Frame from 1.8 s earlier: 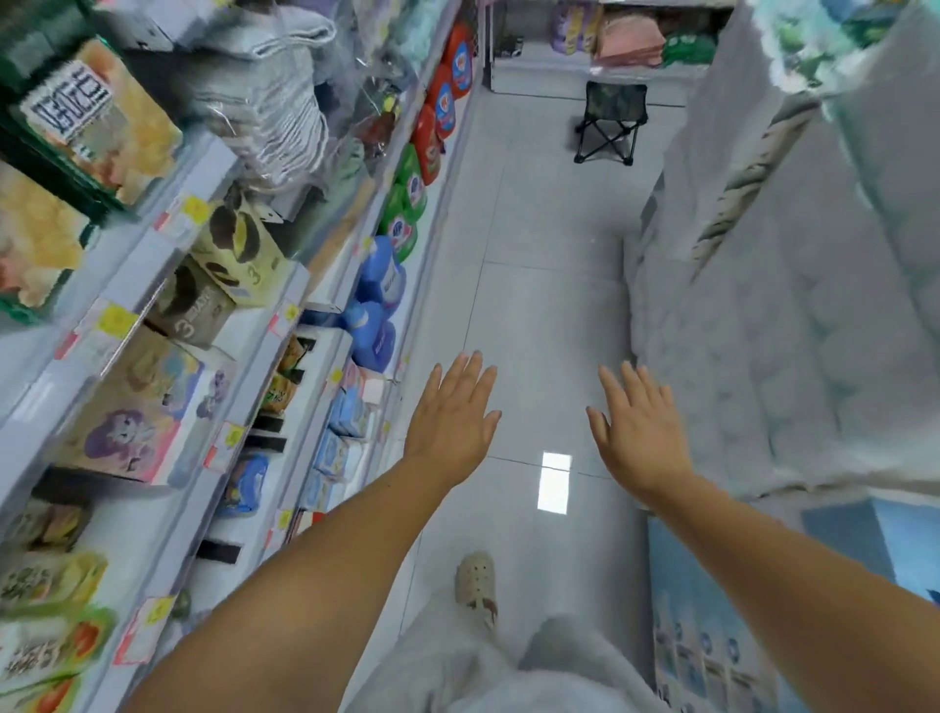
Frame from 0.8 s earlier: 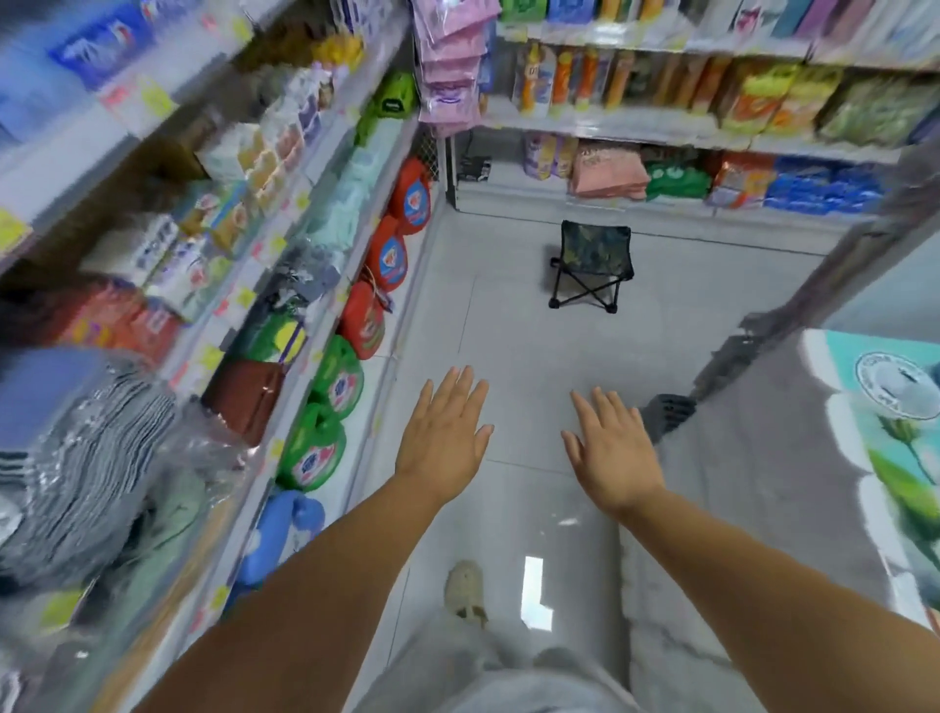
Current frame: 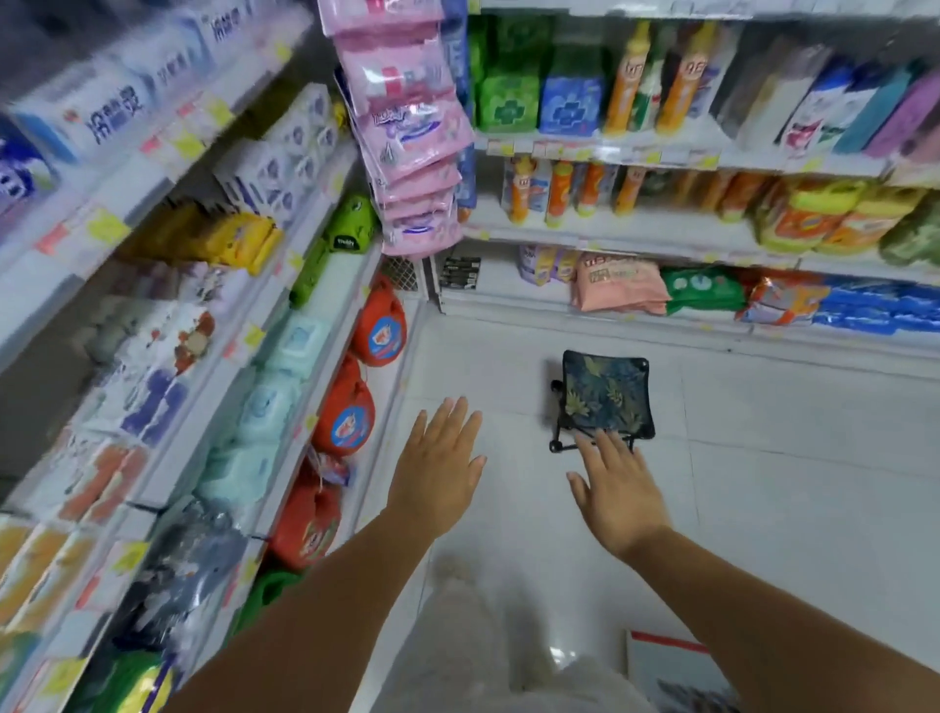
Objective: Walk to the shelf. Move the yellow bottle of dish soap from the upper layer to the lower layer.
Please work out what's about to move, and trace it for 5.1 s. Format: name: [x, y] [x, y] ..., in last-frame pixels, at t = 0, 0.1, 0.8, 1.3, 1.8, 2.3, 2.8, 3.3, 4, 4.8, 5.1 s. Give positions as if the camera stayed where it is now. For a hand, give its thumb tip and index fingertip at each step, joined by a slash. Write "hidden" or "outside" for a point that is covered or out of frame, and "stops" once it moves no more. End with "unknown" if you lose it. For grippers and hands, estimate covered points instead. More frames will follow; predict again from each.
yellow dish soap bottle: [686, 76] [686, 76] [686, 76] [686, 76] [686, 76] [686, 76] [686, 76] [686, 76] [686, 89] [684, 190] [681, 199]
left hand: [482, 451]/[476, 407] [485, 396]/[481, 357] [545, 181]/[549, 157] [572, 117]/[578, 104] [611, 101]/[618, 88] [662, 135]/[653, 136] [656, 155]/[657, 135] [655, 154]/[659, 133] [644, 157]/[649, 131] [639, 161]/[644, 136] [638, 160]/[642, 135]
right hand: [574, 466]/[581, 428] [573, 412]/[583, 380] [599, 189]/[608, 194] [608, 116]/[621, 136] [650, 85]/[667, 89] [710, 126]/[709, 149] [683, 159]/[689, 144] [681, 156]/[691, 139] [667, 94]/[697, 80] [665, 206]/[685, 187] [670, 213]/[684, 195]

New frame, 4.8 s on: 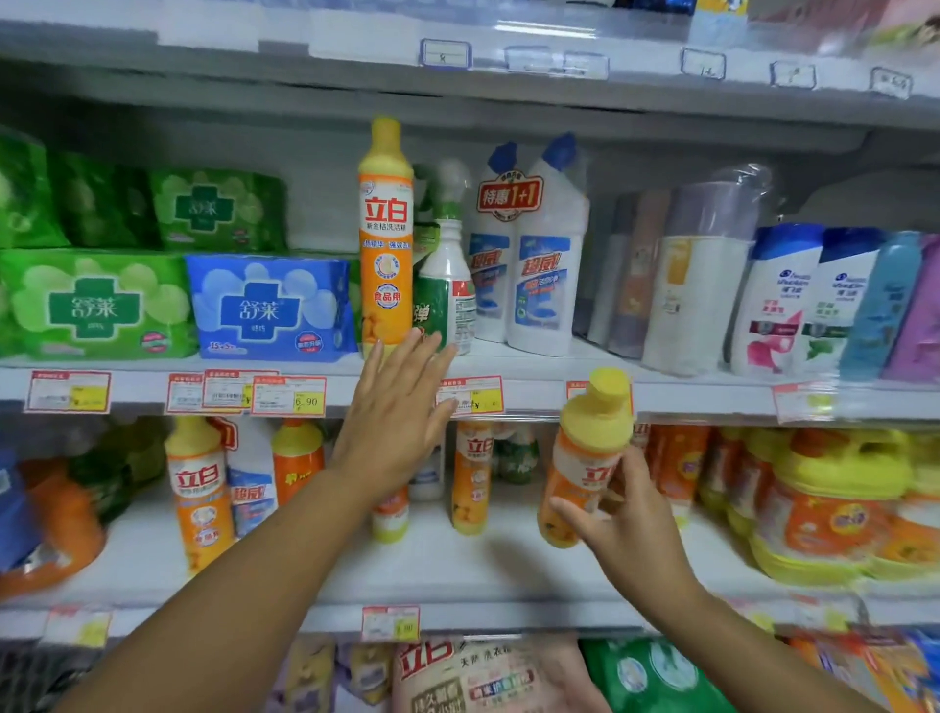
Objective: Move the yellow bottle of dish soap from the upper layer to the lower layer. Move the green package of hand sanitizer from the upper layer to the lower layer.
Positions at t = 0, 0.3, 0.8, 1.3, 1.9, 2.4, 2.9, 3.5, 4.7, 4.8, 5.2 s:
yellow dish soap bottle: [586, 459] [580, 484] [593, 479] stops
yellow dish soap bottle: [386, 238] [386, 238] [386, 238] [386, 238] [412, 225] [587, 456] [561, 495] [546, 483] stops
green and white spray bottle twin pack: [442, 268] [442, 268] [442, 268] [442, 268] [442, 268] [442, 268] [442, 268] [442, 268] [575, 278] [590, 375] [482, 493]
left hand: [453, 397]/[451, 342] [451, 396]/[449, 342] [448, 396]/[443, 343] [406, 394]/[405, 337] [393, 398]/[392, 341] [421, 380]/[417, 328] [427, 370]/[423, 333] [427, 371]/[424, 333] [416, 378]/[401, 333] [413, 378]/[397, 333] [412, 376]/[394, 325]
right hand: [549, 506]/[583, 453] [565, 516]/[580, 473] [573, 492]/[598, 476] [448, 315]/[453, 284] [385, 248]/[423, 201] [567, 495]/[586, 437] [547, 501]/[564, 468] [556, 456]/[571, 431] [566, 390]/[583, 295] [579, 491]/[599, 384] [492, 564]/[496, 484]

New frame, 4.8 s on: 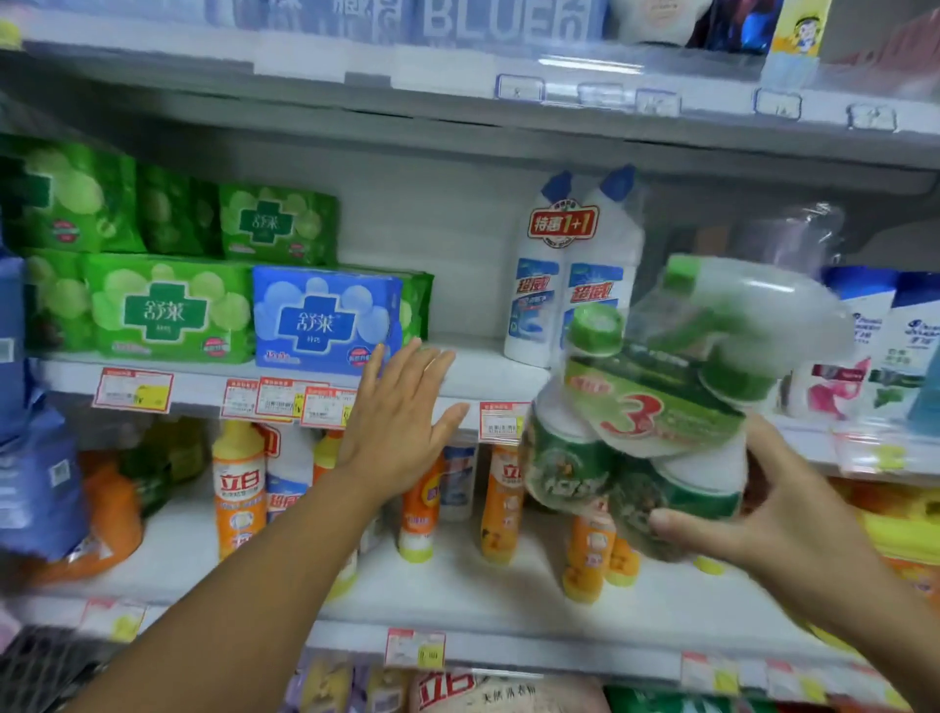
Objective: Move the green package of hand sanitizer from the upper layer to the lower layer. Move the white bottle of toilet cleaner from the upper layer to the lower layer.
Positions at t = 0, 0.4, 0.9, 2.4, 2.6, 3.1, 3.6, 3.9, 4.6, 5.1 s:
green and white spray bottle twin pack: [661, 412] [524, 522] [499, 527] [520, 522] stops
white toilet cleaner twin pack: [576, 268] [576, 268] [576, 268] [589, 274] [603, 256] [629, 411] [463, 532] [428, 524] [430, 512] [426, 502]
left hand: [462, 398]/[446, 352] [460, 397]/[444, 345] [461, 399]/[446, 347] [463, 399]/[447, 352] [461, 400]/[448, 348] [408, 410]/[395, 348] [377, 406]/[380, 352] [373, 404]/[378, 353] [375, 404]/[378, 353] [496, 625]/[501, 567]
right hand: [648, 532]/[669, 422] [530, 598]/[538, 514] [498, 578]/[514, 516] [592, 302]/[611, 288] [608, 284]/[626, 271] [662, 481]/[661, 434] [497, 592]/[506, 540] [455, 573]/[466, 530] [432, 555]/[464, 535] [604, 580]/[628, 553]

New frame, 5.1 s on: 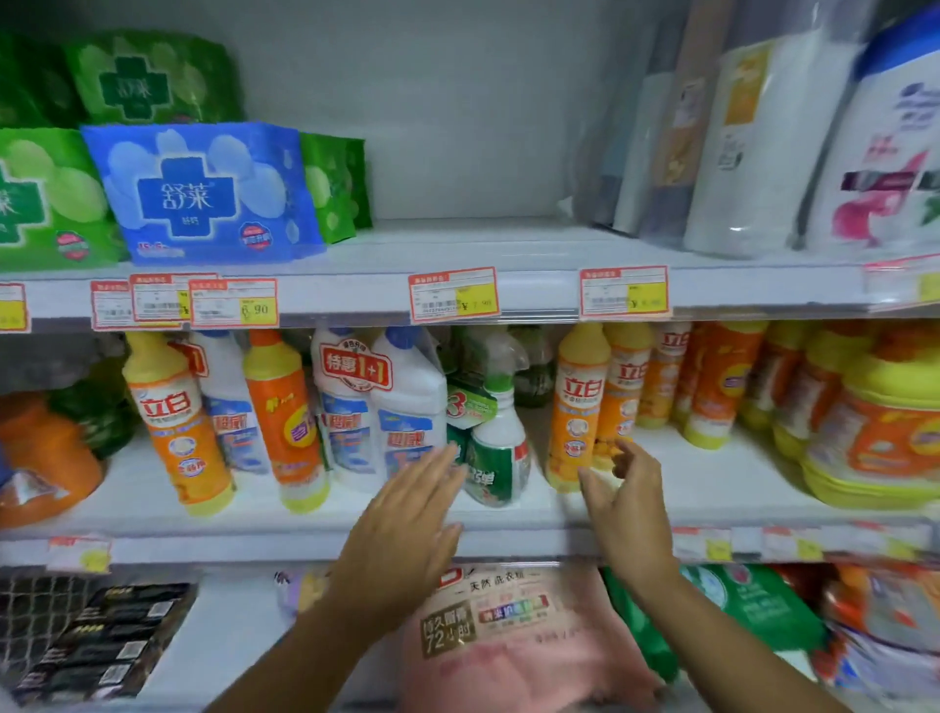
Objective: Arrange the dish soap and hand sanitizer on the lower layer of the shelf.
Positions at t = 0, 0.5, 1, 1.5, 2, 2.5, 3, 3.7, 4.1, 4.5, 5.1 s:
yellow dish soap bottle: [621, 391] [622, 387] [661, 384] [670, 378] [662, 375] stops
yellow dish soap bottle: [577, 406] [577, 406] [577, 406] [577, 406] [576, 398] [659, 397] [695, 395] stops
green and white spray bottle twin pack: [486, 419] [486, 419] [486, 419] [486, 419] [486, 419] [486, 419] [486, 419] [486, 419] [492, 409] [562, 413] [547, 388]
left hand: [460, 524]/[464, 465] [519, 545]/[520, 511] [520, 528]/[529, 503] [520, 526]/[530, 502] [518, 525]/[532, 501] [519, 524]/[530, 501] [517, 527]/[529, 500] [479, 506]/[484, 478] [487, 503]/[484, 474] [491, 502]/[491, 474] [480, 509]/[483, 488]
right hand: [583, 468]/[610, 437] [599, 446]/[624, 400] [633, 436]/[662, 400] [644, 425]/[672, 400] [556, 455]/[590, 398] [624, 451]/[654, 420] [657, 452]/[689, 423] [524, 415]/[534, 395] [489, 460]/[499, 410] [563, 467]/[579, 413] [549, 408]/[585, 376]

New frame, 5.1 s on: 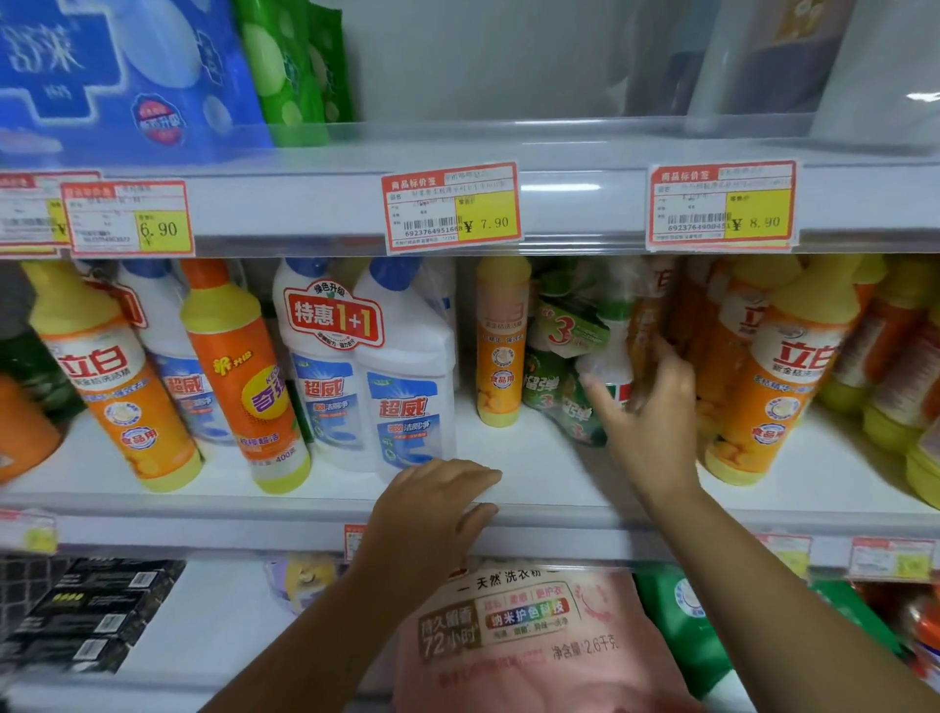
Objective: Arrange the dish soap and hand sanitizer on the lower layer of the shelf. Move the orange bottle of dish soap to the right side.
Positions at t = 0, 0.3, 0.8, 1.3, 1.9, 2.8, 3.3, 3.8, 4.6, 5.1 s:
green and white spray bottle twin pack: [583, 353] [588, 352] [588, 352] [596, 354] [598, 346] [552, 366] [553, 365] [549, 368] [546, 361] [546, 361]
yellow dish soap bottle: [501, 341] [498, 341] [529, 357] [720, 383] [715, 381] [657, 347] [658, 338] [657, 340] [653, 334] [653, 334]
left hand: [490, 503]/[495, 474] [469, 510]/[472, 481] [456, 507]/[462, 481] [610, 437]/[565, 361] [641, 412]/[567, 329] [558, 425]/[516, 358] [562, 429]/[522, 360] [562, 430]/[522, 362] [325, 510]/[324, 463] [214, 522]/[205, 465]
right hand: [583, 378]/[631, 339] [494, 371]/[527, 321] [503, 393]/[536, 351] [672, 434]/[719, 382] [668, 438]/[722, 382] [628, 396]/[669, 361] [633, 377]/[671, 348] [630, 376]/[669, 353] [444, 464]/[442, 426] [205, 416]/[272, 357]

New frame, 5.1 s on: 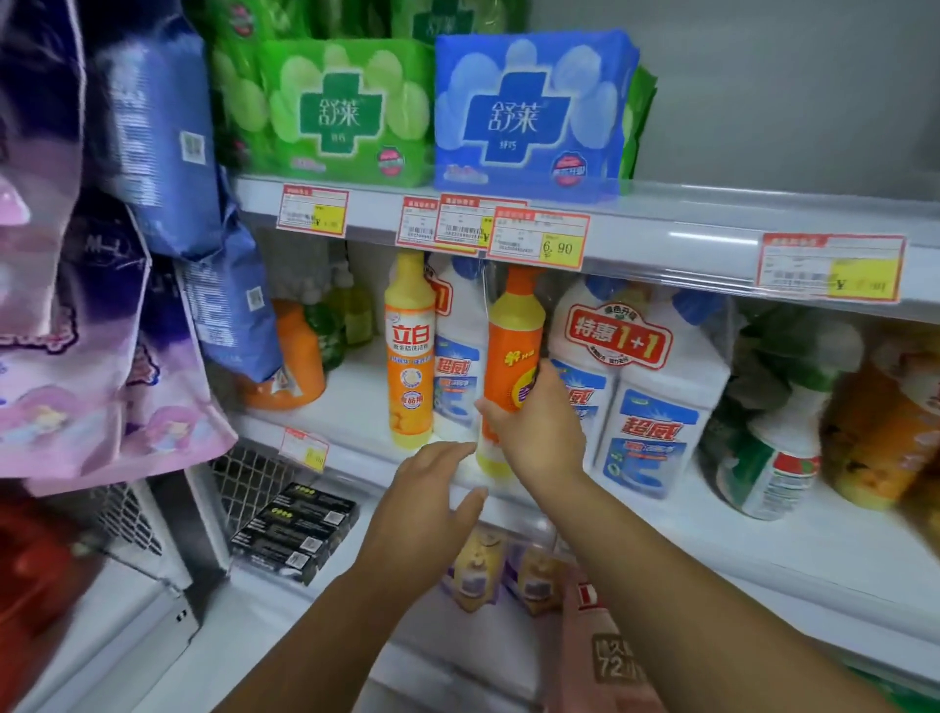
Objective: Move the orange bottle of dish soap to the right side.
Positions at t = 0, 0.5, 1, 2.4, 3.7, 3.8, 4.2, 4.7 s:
orange dish soap bottle with orange cap: [511, 368] [686, 423] outside outside outside outside outside hidden
left hand: [482, 482]/[476, 434] [565, 492]/[546, 424] [809, 563]/[801, 513] [829, 561]/[814, 519] [821, 563]/[804, 517] [820, 562]/[803, 516] [798, 568]/[785, 523] [524, 525]/[522, 488]
right hand: [476, 394]/[528, 359] [625, 480]/[671, 425] outside outside outside outside outside [656, 493]/[661, 469]

